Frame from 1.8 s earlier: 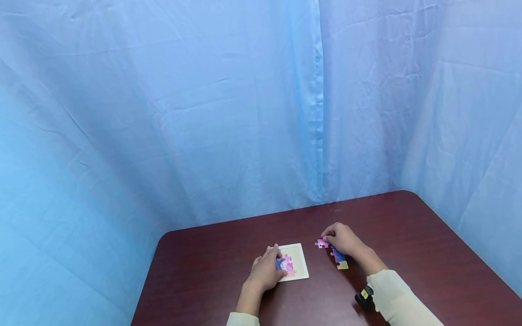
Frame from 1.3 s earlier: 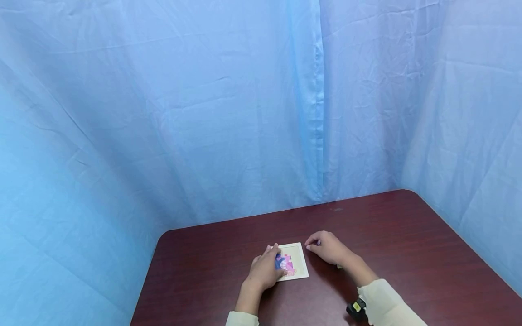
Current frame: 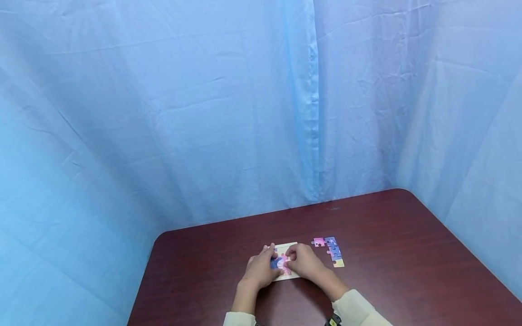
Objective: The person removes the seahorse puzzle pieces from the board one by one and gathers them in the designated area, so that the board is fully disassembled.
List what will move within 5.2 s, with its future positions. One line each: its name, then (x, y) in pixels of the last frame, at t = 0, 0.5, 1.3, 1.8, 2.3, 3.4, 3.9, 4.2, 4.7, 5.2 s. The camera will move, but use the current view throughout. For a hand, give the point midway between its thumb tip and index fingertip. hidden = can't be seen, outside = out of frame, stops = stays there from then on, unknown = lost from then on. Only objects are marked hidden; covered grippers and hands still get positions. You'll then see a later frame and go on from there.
pink and white puzzle piece: (284, 259) (284, 259) (285, 252) (292, 251) (300, 250) (315, 250) (320, 250) stops
right hand: (292, 260) (292, 259) (292, 251) (296, 249) (304, 248) (321, 247) (326, 246) (327, 246) (326, 246) (310, 256)

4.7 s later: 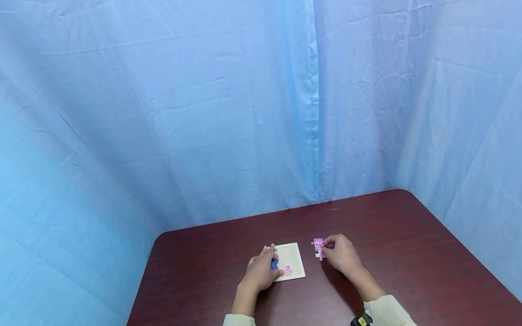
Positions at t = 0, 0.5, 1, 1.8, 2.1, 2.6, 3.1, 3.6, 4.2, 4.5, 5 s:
pink and sandy puzzle piece: (287, 272) (287, 272) (287, 272) (286, 272) (286, 272) (285, 271) (285, 270) (303, 267) (321, 266) stops
left hand: (285, 264) (285, 264) (283, 264) (283, 264) (282, 262) (281, 260) (280, 262) (281, 261) (281, 260) stops
right hand: (326, 247) (310, 256) (298, 266) (293, 270) (294, 269) (293, 268) (293, 269) (308, 263) (326, 262) stops

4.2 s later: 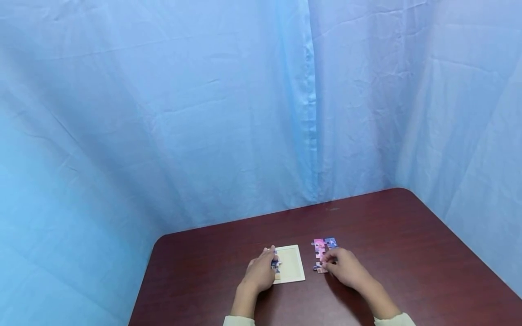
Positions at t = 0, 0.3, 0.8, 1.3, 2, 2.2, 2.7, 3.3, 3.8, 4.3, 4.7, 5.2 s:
blue puzzle edge piece: (275, 264) (275, 264) (275, 264) (275, 264) (275, 264) (275, 264) (276, 263) (276, 261) (281, 261) (288, 261) (298, 251) (309, 247)
right hand: (326, 263) (327, 262) (327, 261) (313, 267) (290, 270) (287, 265) (285, 264) (285, 261) (289, 261) (296, 259) (306, 250) (318, 244)

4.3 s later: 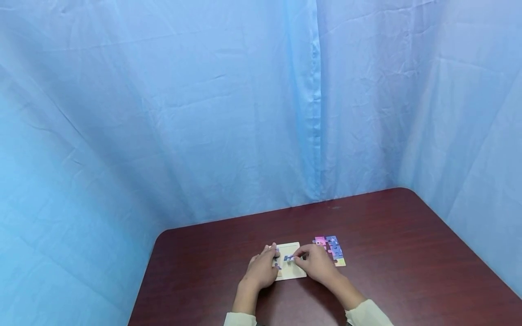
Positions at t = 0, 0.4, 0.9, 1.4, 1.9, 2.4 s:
blue puzzle edge piece: (290, 258) (299, 249) (311, 245) stops
right hand: (297, 256) (307, 248) (319, 242) (321, 243) (317, 247) (318, 247)

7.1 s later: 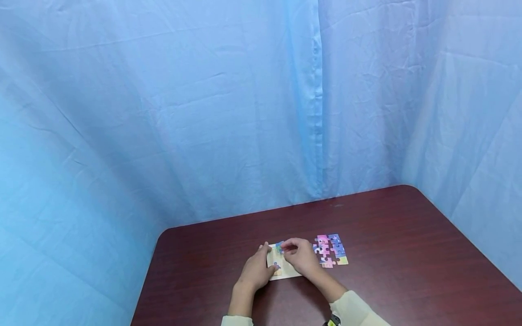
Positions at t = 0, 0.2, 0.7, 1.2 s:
blue-green puzzle corner piece: (280, 246) (283, 245) (293, 242) (306, 235)
right hand: (286, 250) (288, 250) (296, 238) (310, 230)

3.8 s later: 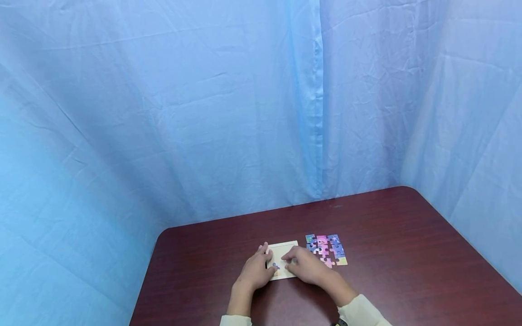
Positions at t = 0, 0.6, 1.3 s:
right hand: (288, 262) (279, 268) (278, 266)

